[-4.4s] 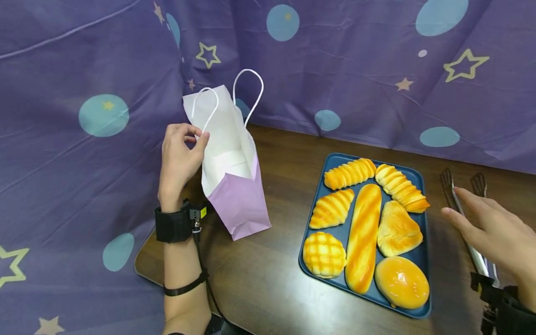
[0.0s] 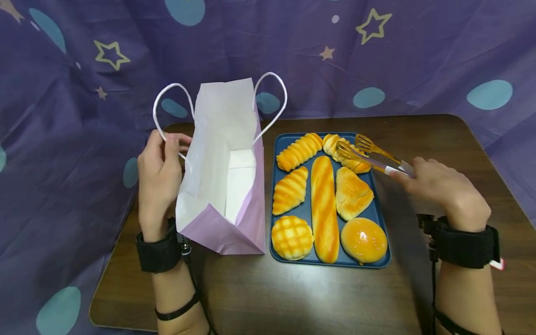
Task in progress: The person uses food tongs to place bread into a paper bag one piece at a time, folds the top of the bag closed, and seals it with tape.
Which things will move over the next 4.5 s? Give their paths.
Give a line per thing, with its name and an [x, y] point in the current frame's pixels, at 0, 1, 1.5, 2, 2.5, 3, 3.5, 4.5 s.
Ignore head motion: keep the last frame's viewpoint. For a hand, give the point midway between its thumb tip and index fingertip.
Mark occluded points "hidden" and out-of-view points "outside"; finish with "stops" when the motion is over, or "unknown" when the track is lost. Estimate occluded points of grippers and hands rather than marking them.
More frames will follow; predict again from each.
purple paper bag: [223, 169] [223, 168] [224, 168] [226, 169] [224, 170] [224, 172] [222, 175] [222, 181]
metal food tongs: [385, 162] [386, 163] [382, 164] [382, 165] [383, 164] [387, 156] [392, 144] [392, 138]
ridged spiral bread roll: [346, 154] [346, 154] [346, 154] [347, 153] [348, 153] [349, 140] [351, 125] [344, 113]
right hand: [411, 174] [413, 175] [406, 177] [404, 180] [409, 172] [416, 163] [426, 157] [429, 152]

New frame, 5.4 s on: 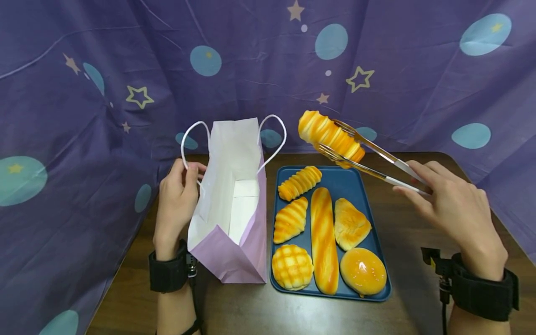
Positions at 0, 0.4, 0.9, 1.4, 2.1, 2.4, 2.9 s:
metal food tongs: [379, 164] [377, 163] [375, 161] [374, 157] [373, 151] [371, 150] [367, 150]
ridged spiral bread roll: [331, 139] [328, 137] [325, 133] [323, 126] [322, 117] [321, 114] [314, 112]

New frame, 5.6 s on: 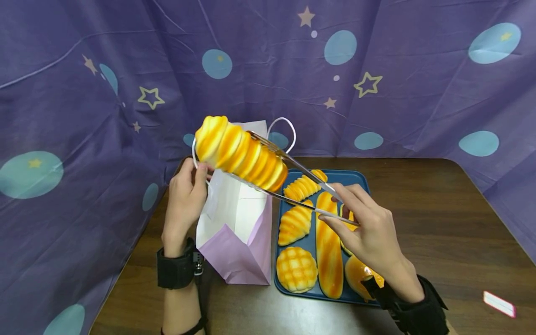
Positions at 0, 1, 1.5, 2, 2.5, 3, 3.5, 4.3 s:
metal food tongs: [296, 184] [274, 196] [274, 197] [275, 199] [284, 193] [299, 182] [314, 171] [339, 159]
ridged spiral bread roll: [240, 154] [224, 169] [226, 173] [228, 175] [258, 211] stops
right hand: [330, 202] [306, 217] [308, 218] [309, 221] [316, 215] [330, 207] [344, 200] [366, 188]

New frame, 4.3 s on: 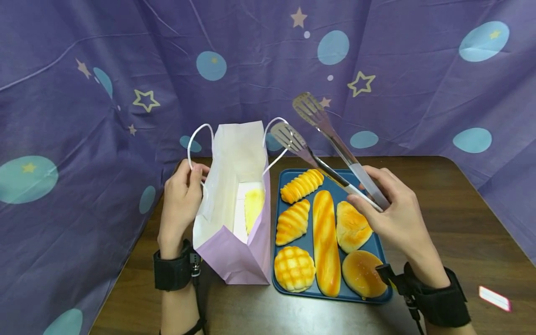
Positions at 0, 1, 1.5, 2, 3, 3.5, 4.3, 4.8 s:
metal food tongs: [332, 158] [351, 148] [352, 147] [350, 150] [348, 155] [348, 158] [348, 167] [349, 174]
right hand: [360, 186] [376, 177] [378, 174] [376, 175] [375, 179] [375, 181] [375, 186] [375, 190]

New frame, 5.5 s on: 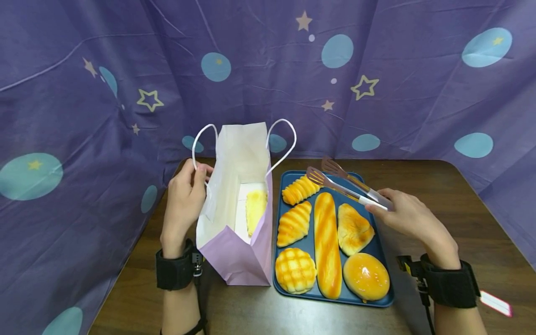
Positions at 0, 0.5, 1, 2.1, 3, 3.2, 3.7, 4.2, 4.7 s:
metal food tongs: [351, 187] [352, 191] [353, 195] [355, 203] stops
right hand: [377, 202] [379, 205] [381, 210] [382, 217] [384, 220] [383, 222] [379, 226] [379, 220] [379, 219]

